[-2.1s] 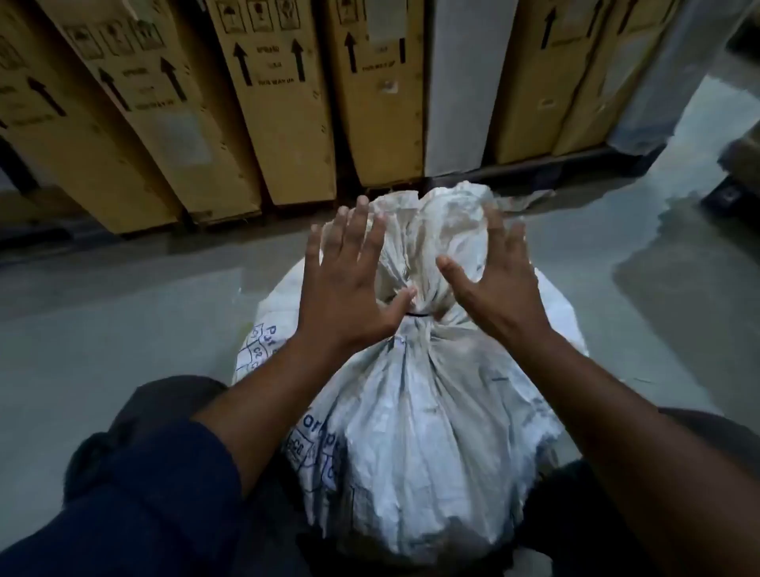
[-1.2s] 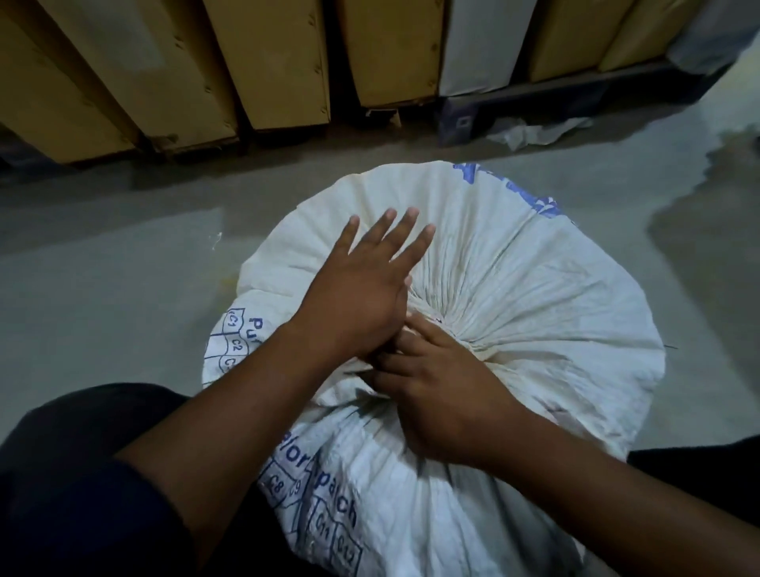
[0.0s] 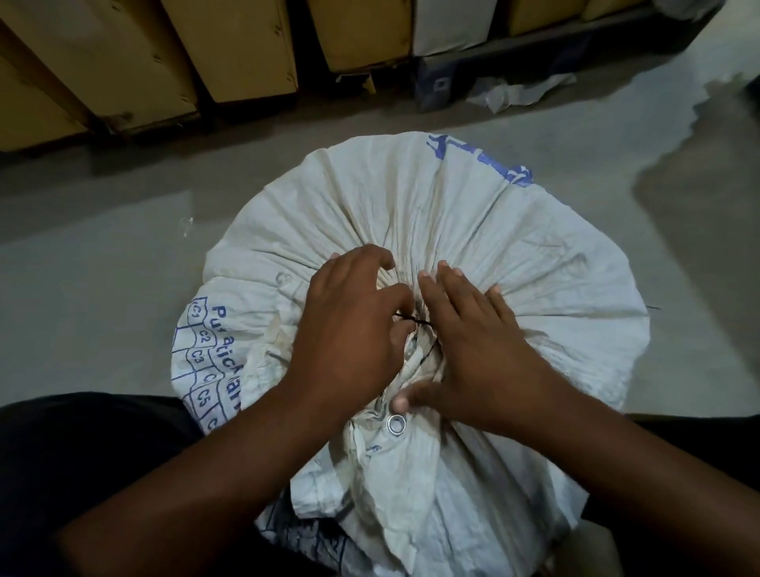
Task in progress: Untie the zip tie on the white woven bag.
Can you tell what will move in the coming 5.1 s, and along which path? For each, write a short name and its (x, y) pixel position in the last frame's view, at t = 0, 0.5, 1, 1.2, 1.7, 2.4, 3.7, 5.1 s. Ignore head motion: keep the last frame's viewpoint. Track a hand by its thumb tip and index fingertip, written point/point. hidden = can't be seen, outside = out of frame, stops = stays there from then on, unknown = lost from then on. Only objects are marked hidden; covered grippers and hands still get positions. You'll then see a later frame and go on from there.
black zip tie: (416, 320) (416, 319) (408, 321) (408, 319) (405, 316) (402, 313) (405, 308) (444, 295)
left hand: (411, 329)/(408, 314) (412, 320)/(423, 306) (404, 320)/(413, 315) (401, 322)/(409, 316) (393, 324)/(413, 316) (391, 319)/(403, 312) (393, 318)/(401, 309) (437, 299)/(424, 285)
right hand: (384, 398)/(421, 268) (431, 321)/(422, 317) (422, 328)/(409, 326) (420, 327)/(407, 323) (421, 323)/(404, 319) (415, 319)/(408, 315) (415, 311)/(411, 310) (436, 275)/(434, 279)

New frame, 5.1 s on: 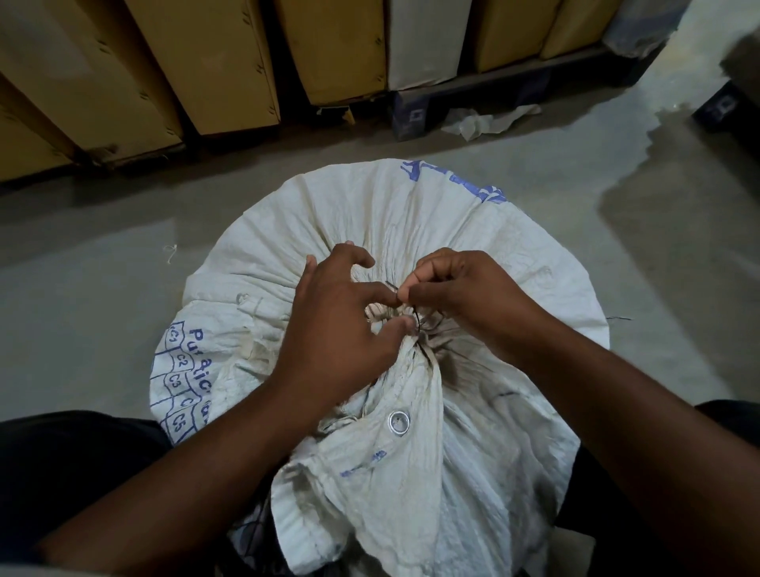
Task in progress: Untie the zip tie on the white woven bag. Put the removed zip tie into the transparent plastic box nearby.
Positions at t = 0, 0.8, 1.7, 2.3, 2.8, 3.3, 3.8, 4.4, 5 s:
white woven bag: (386, 363) (449, 404) (449, 404) (449, 404) (449, 404) (449, 404) (449, 404) (449, 404) (388, 483)
black zip tie: (414, 313) (420, 220) hidden hidden outside outside hidden hidden hidden
left hand: (409, 317)/(398, 304) (440, 229)/(430, 236) unknown
right hand: (408, 294)/(405, 299) (442, 284)/(447, 280) unknown

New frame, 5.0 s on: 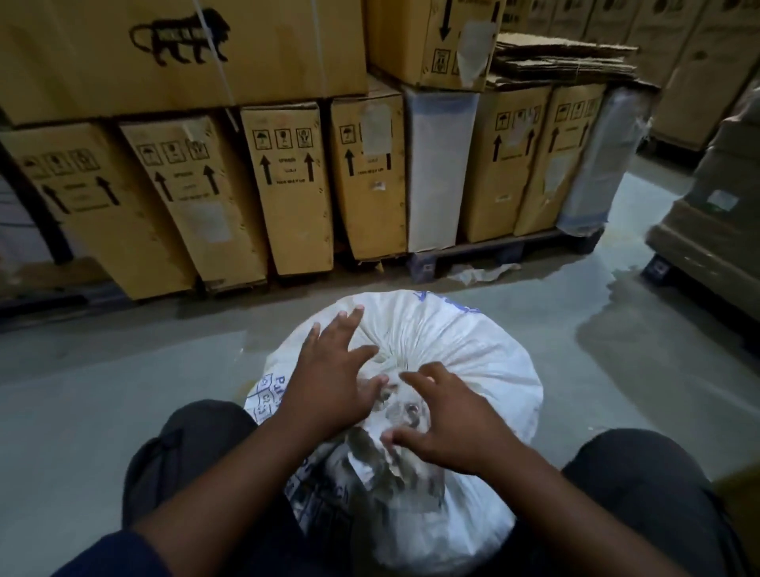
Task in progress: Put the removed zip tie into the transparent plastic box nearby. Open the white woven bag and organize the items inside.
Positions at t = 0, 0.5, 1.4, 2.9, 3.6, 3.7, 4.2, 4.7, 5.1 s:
white woven bag: (398, 422) (394, 430) (398, 398) (399, 408) (402, 410) (402, 410) (400, 410) (395, 411) (398, 398)
left hand: (384, 377)/(378, 354) (376, 385)/(374, 376) (368, 320)/(341, 292) (411, 409)/(396, 342) (404, 420)/(395, 347) (400, 429)/(393, 349) (401, 392)/(402, 360) (351, 426)/(349, 352) (387, 361)/(386, 330)
right hand: (383, 435)/(397, 371) (438, 427)/(438, 422) (486, 334)/(485, 338) (419, 408)/(413, 347) (408, 416)/(407, 342) (408, 417)/(404, 343) (402, 392)/(396, 340) (414, 419)/(421, 344) (405, 367)/(404, 342)

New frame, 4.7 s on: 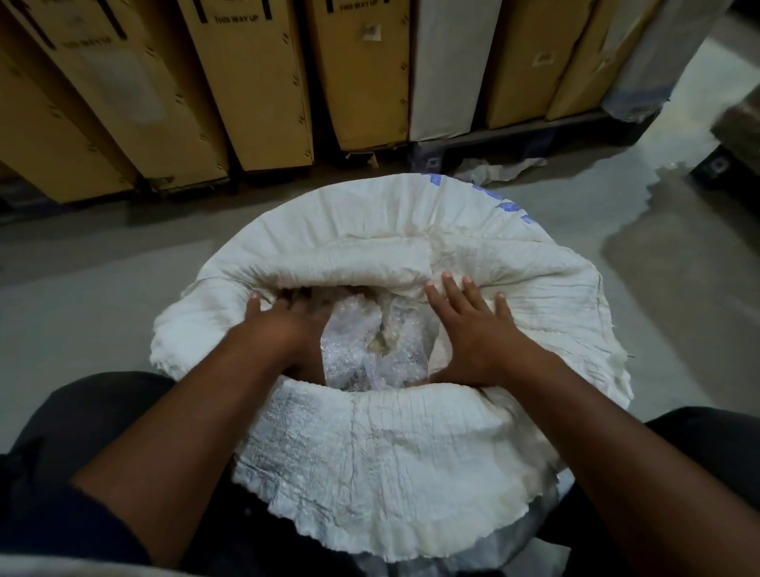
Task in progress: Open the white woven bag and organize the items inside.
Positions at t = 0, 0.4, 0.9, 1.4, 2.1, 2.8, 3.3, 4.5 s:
white woven bag: (392, 369) (396, 354) (397, 329) (397, 352) (401, 405) (408, 430) (389, 362) (410, 385)
left hand: (331, 391)/(328, 286) (381, 303)/(380, 257) (306, 210)/(214, 162) (339, 364)/(336, 264) (300, 447)/(286, 444) (388, 394)/(384, 329) (361, 257)/(312, 188) (277, 424)/(286, 340)
right hand: (417, 381)/(429, 277) (407, 312)/(406, 276) (438, 261)/(473, 175) (424, 349)/(389, 262) (521, 535)/(458, 375) (441, 456)/(411, 335) (441, 298)/(459, 209) (499, 388)/(496, 303)

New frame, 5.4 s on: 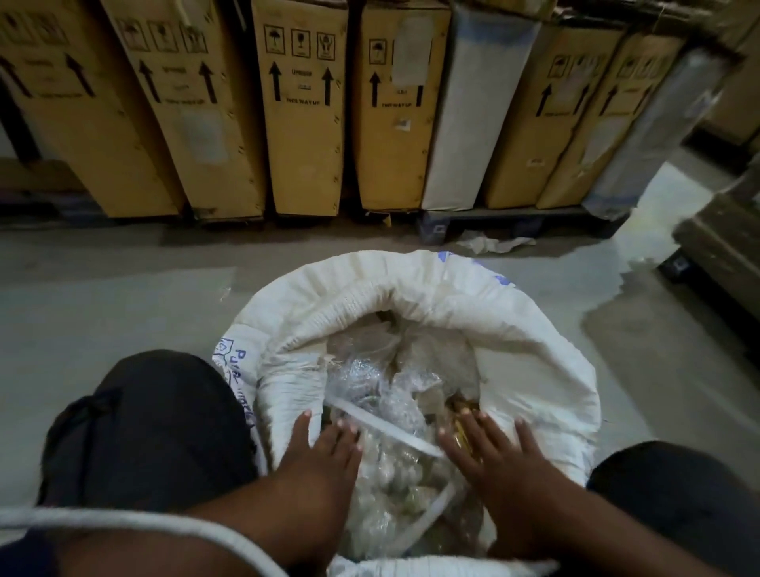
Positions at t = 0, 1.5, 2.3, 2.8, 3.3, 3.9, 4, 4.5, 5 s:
white woven bag: (410, 416) (411, 362) (413, 372) (415, 399) (429, 404) (419, 381) (416, 370) (415, 321) (411, 353)
left hand: (342, 486)/(358, 428) (354, 286)/(335, 213) (339, 333)/(372, 281) (288, 393)/(291, 343) (289, 401)/(275, 381) (399, 346)/(371, 251) (393, 325)/(361, 241) (367, 232)/(330, 166) (370, 317)/(367, 243)
right hand: (478, 530)/(440, 419) (460, 297)/(479, 242) (453, 322)/(431, 282) (550, 433)/(545, 388) (540, 432)/(545, 406) (460, 359)/(467, 277) (454, 346)/(467, 265) (466, 273)/(492, 196) (433, 319)/(440, 254)

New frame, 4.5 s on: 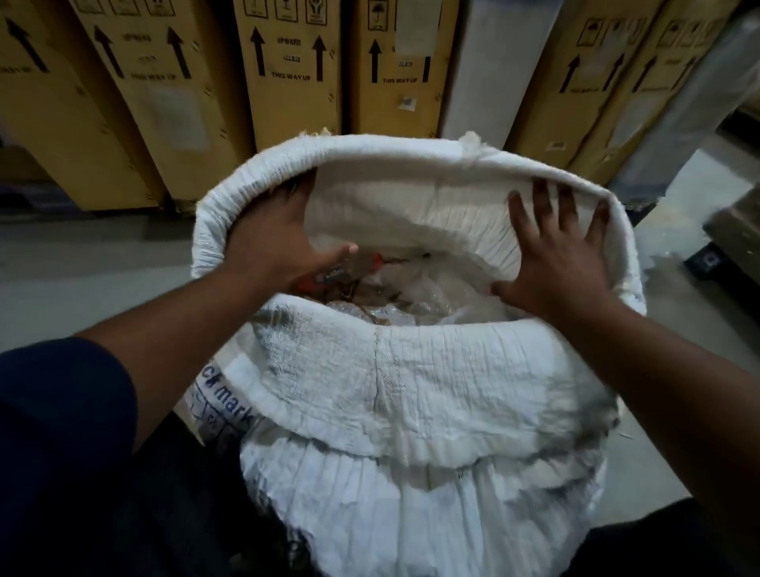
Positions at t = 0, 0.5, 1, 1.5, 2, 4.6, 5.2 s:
white woven bag: (422, 351) (416, 392) (407, 422) (419, 430) (418, 411) (433, 482) (420, 440)
left hand: (361, 242)/(314, 156) (365, 347)/(362, 252) (279, 511)/(336, 403) (374, 484)/(388, 406) (385, 370)/(365, 269) (260, 549)/(236, 498) (372, 355)/(350, 285)
right hand: (484, 289)/(519, 193) (444, 351)/(452, 266) outside/(458, 424) (504, 510)/(466, 400) (462, 376)/(485, 284) outside/(589, 492) (470, 371)/(470, 335)

